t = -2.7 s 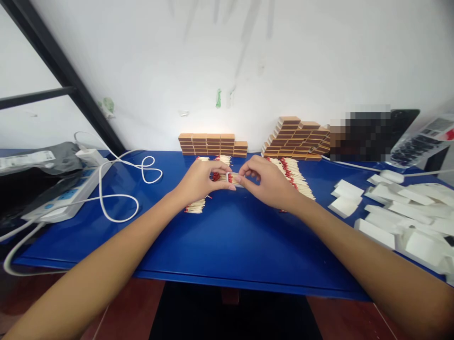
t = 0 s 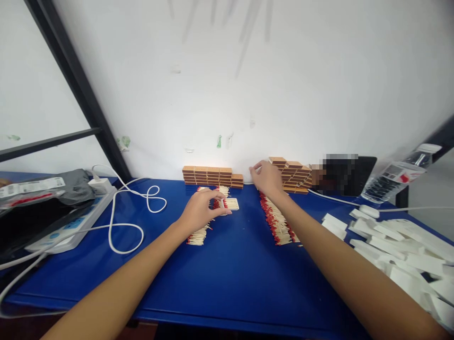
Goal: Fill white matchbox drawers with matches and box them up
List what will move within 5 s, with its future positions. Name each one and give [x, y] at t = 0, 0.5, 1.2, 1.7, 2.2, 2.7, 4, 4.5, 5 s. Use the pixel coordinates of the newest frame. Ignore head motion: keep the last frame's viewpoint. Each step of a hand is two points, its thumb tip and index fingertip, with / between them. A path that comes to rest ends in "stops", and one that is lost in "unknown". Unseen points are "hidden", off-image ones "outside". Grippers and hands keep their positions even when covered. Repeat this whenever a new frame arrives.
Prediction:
orange matchbox sleeve: [277, 160] [280, 158] [249, 211] [248, 201] [247, 198] [240, 206] [241, 174] stops
left hand: [232, 212]/[226, 200] [228, 208]/[223, 197] [229, 203]/[222, 193] [231, 206]/[223, 196] [232, 206]/[225, 196] [238, 215]/[230, 201] [216, 190]/[212, 186] [188, 180]/[182, 174] [192, 186]/[188, 180]
right hand: [250, 169]/[253, 171] [274, 156]/[285, 153] [246, 217]/[245, 202] [246, 208]/[245, 199] [245, 205]/[246, 195] [239, 214]/[239, 201] [241, 178]/[244, 172] [236, 176]/[243, 172] [236, 180]/[244, 173]

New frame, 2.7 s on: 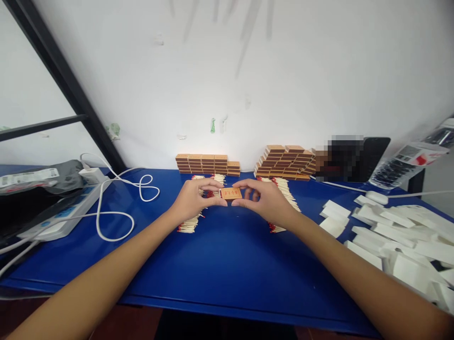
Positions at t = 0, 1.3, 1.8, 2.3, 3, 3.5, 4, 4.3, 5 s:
orange matchbox sleeve: [231, 194] [237, 163] stops
white matchbox drawer: [336, 210] [336, 210] [336, 210] [336, 210] [336, 210] [336, 210] [339, 208] [335, 196] [219, 186]
left hand: [229, 203]/[222, 190] [207, 178]/[203, 174] [180, 170]/[174, 164] [186, 175]/[182, 170] [188, 176]/[185, 170] [181, 165]/[179, 160] [199, 173]/[200, 168] [202, 174]/[203, 170] [220, 190]/[218, 182]
right hand: [231, 202]/[232, 190] [236, 166]/[240, 160] [232, 164]/[239, 160] [232, 169]/[240, 161] [232, 168]/[240, 161] [281, 176]/[287, 180] [323, 206]/[332, 203] [325, 195]/[326, 189] [227, 192]/[230, 186]

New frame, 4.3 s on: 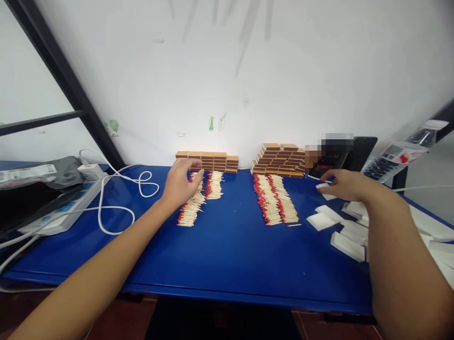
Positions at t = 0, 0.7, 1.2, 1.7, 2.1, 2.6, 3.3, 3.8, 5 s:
white matchbox drawer: [326, 191] [218, 181] [207, 174] [208, 178] [219, 189] [220, 193] [211, 177] [211, 179] [219, 189]
left hand: [201, 170]/[202, 166] [218, 185]/[217, 177] [208, 178]/[207, 170] [210, 183]/[206, 176] [219, 198]/[217, 185] [221, 201]/[220, 186] [211, 182]/[207, 174] [212, 183]/[209, 175] [217, 198]/[216, 183]
right hand: [317, 190]/[319, 185] [226, 187]/[228, 181] [220, 197]/[223, 198] [228, 193]/[231, 197] [229, 189]/[230, 191] [230, 193]/[228, 196] [228, 199]/[226, 202] [224, 195]/[222, 198] [229, 189]/[227, 192]

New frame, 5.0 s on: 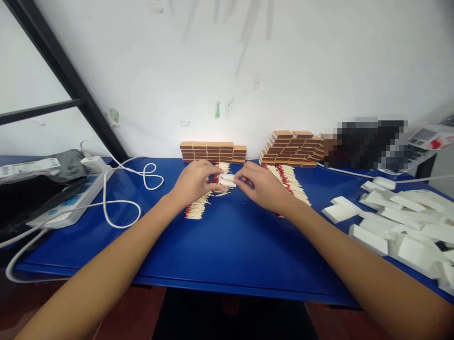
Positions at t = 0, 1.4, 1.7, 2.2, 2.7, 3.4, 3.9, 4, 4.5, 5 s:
white matchbox drawer: [227, 180] [222, 172] [222, 172] [232, 185] [230, 183] [220, 170] [220, 171] [220, 171] [220, 172] [230, 183]
pinch of red-tipped matches: hidden [221, 195] [227, 198] [233, 186] hidden hidden hidden hidden hidden hidden
pinch of red-tipped matches: hidden hidden hidden hidden hidden hidden hidden [219, 193] [222, 196] [231, 182]
left hand: [224, 190]/[223, 174] [220, 178]/[217, 167] [220, 179]/[216, 168] [231, 196]/[228, 182] [230, 194]/[228, 179] [218, 177]/[214, 168] [218, 177]/[214, 167] [218, 176]/[214, 167] [217, 178]/[214, 168] [228, 193]/[226, 178]
right hand: [238, 180]/[235, 183] [230, 194]/[226, 197] [232, 195]/[234, 199] [237, 183]/[237, 186] [234, 184]/[234, 186] [226, 194]/[225, 195] [225, 194]/[222, 193] [225, 194]/[222, 193] [227, 195]/[229, 197] [234, 181]/[235, 183]

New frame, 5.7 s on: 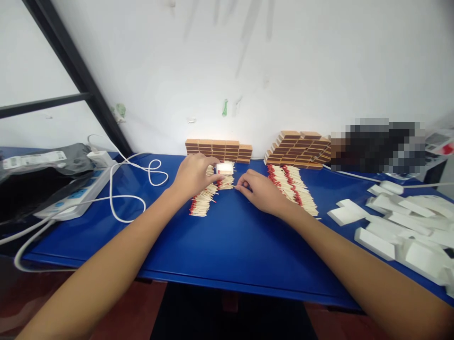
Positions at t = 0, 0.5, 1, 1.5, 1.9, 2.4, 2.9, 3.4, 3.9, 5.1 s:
white matchbox drawer: [225, 169] [226, 168] [225, 168] [225, 169] [234, 178] [226, 168] [225, 168] [227, 175] [236, 183] [227, 171]
pinch of red-tipped matches: hidden [226, 195] [226, 195] [226, 197] [235, 176] hidden hidden hidden hidden hidden
pinch of red-tipped matches: hidden hidden hidden hidden hidden hidden [226, 192] [235, 181] [237, 181] hidden
left hand: [223, 175]/[219, 164] [224, 173]/[220, 164] [224, 173]/[219, 164] [223, 175]/[220, 165] [232, 187]/[229, 173] [225, 175]/[220, 164] [224, 174]/[219, 164] [226, 181]/[222, 171] [233, 192]/[231, 177] [225, 176]/[222, 167]
right hand: [239, 185]/[239, 189] [231, 187]/[230, 189] [236, 189]/[235, 192] [231, 194]/[233, 198] [242, 177]/[242, 179] [236, 183]/[235, 185] [231, 192]/[232, 194] [242, 180]/[243, 184] [242, 178]/[243, 181] [230, 193]/[228, 196]

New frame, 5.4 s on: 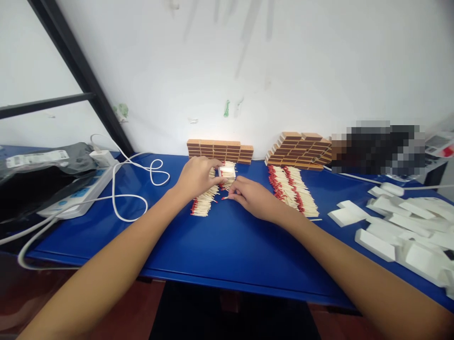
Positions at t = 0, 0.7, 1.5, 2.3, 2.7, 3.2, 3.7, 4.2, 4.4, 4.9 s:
white matchbox drawer: [227, 173] [236, 182] [227, 172] [228, 174] [236, 181] [227, 170] [227, 174] [235, 179] [228, 171] [227, 171]
pinch of red-tipped matches: [226, 198] [236, 179] hidden hidden hidden hidden hidden hidden hidden hidden
pinch of red-tipped matches: hidden hidden hidden hidden hidden [229, 188] [235, 182] [236, 177] hidden hidden
left hand: [226, 177]/[221, 167] [235, 191]/[232, 176] [225, 177]/[221, 167] [226, 180]/[223, 170] [234, 190]/[232, 175] [224, 175]/[220, 167] [224, 179]/[221, 170] [233, 188]/[230, 175] [226, 177]/[223, 168] [226, 176]/[221, 168]
right hand: [231, 194]/[231, 198] [241, 180]/[240, 182] [234, 194]/[236, 197] [243, 179]/[243, 181] [243, 180]/[242, 182] [235, 189]/[233, 190] [244, 180]/[242, 184] [244, 178]/[241, 181] [239, 185]/[236, 185] [237, 191]/[236, 194]

